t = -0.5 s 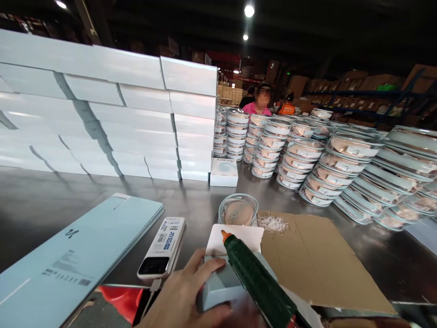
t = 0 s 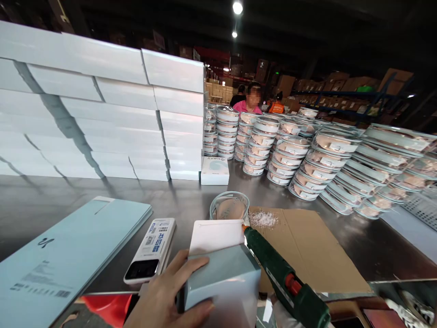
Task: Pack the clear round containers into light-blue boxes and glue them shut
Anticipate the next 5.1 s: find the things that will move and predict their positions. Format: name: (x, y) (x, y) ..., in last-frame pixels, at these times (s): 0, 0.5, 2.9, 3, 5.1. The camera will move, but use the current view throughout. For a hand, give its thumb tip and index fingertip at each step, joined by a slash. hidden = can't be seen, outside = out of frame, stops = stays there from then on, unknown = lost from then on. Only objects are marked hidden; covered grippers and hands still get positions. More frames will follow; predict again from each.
light-blue box: (222, 278) (218, 285) (228, 252) (227, 256) (232, 234)
green hot glue gun: hidden (296, 252) (296, 252) (296, 252) (256, 236)
clear round container: (229, 209) (229, 209) hidden (230, 223) hidden
left hand: (202, 296)/(209, 262) (183, 319)/(195, 272) (207, 263)/(210, 213) (207, 261)/(207, 211) (229, 237)/(231, 214)

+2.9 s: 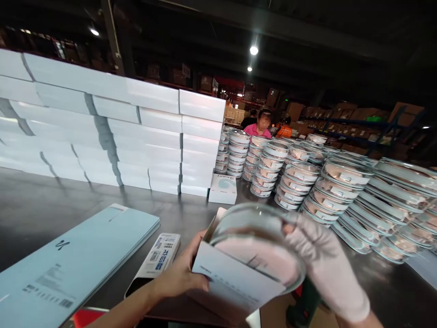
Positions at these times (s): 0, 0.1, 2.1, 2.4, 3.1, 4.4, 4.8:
light-blue box: (232, 282) (230, 287) (237, 261) (239, 264) (227, 260) (236, 239) (223, 177)
green hot glue gun: (306, 301) (306, 301) (262, 267) (289, 265) (296, 264) stops
left hand: (210, 292)/(216, 234) (210, 290)/(213, 233) (233, 264)/(236, 239) (232, 261)/(234, 239) (208, 272)/(221, 241) (200, 233)/(200, 211) (89, 223)/(75, 225)

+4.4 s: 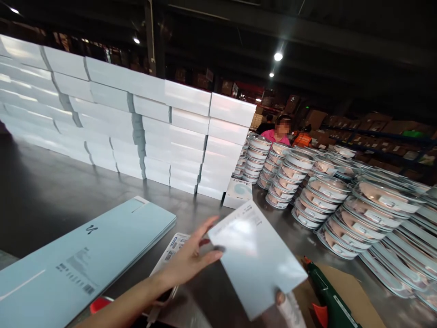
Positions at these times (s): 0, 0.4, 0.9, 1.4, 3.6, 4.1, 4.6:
light-blue box: (258, 258) (242, 183) stops
light-blue box: (85, 255) (94, 249) (141, 242) (274, 323) (238, 326) outside outside
green hot glue gun: (329, 296) (329, 296) (329, 296) (329, 296) hidden hidden (339, 324)
left hand: (220, 243)/(219, 218) (117, 213)/(105, 213) (142, 215)/(131, 212) outside/(243, 254) outside/(235, 307) outside/(226, 304) outside/(211, 310)
right hand: (281, 286)/(267, 259) (244, 191)/(247, 183) (237, 256)/(244, 249) (279, 291)/(270, 309) unknown

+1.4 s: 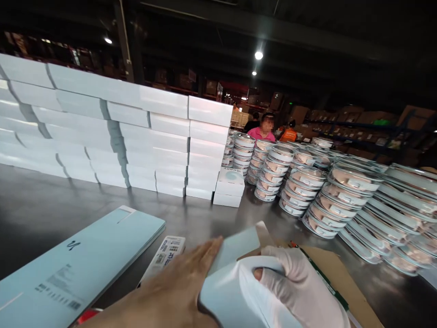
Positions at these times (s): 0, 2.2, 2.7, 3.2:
light-blue box: (242, 287) (224, 305) (231, 316) (224, 327)
green hot glue gun: (328, 285) hidden hidden (317, 292)
left hand: (220, 326)/(228, 244) outside/(225, 292) outside/(216, 291) outside/(203, 301)

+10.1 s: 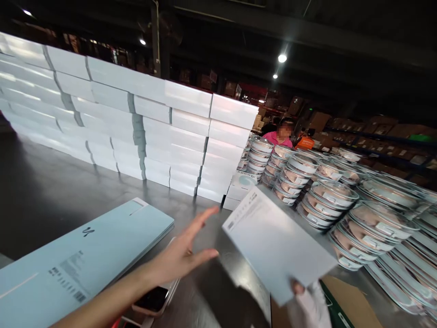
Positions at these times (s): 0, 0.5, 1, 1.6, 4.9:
light-blue box: (279, 244) (247, 177) stops
light-blue box: (82, 260) (95, 254) (116, 241) outside outside
green hot glue gun: (335, 308) (335, 308) (335, 308) hidden outside
left hand: (215, 244)/(216, 210) (105, 219)/(84, 231) (121, 205)/(92, 204) outside/(252, 256) outside/(212, 325)
right hand: (289, 268)/(288, 252) (249, 188)/(251, 178) (262, 275)/(269, 267) (300, 308)/(288, 324) outside

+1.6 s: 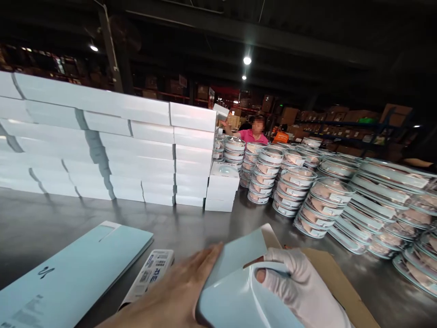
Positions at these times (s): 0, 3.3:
light-blue box: (246, 287) outside
left hand: outside/(225, 243) outside/(197, 316)
right hand: (251, 269)/(246, 285) (315, 305)/(314, 318)

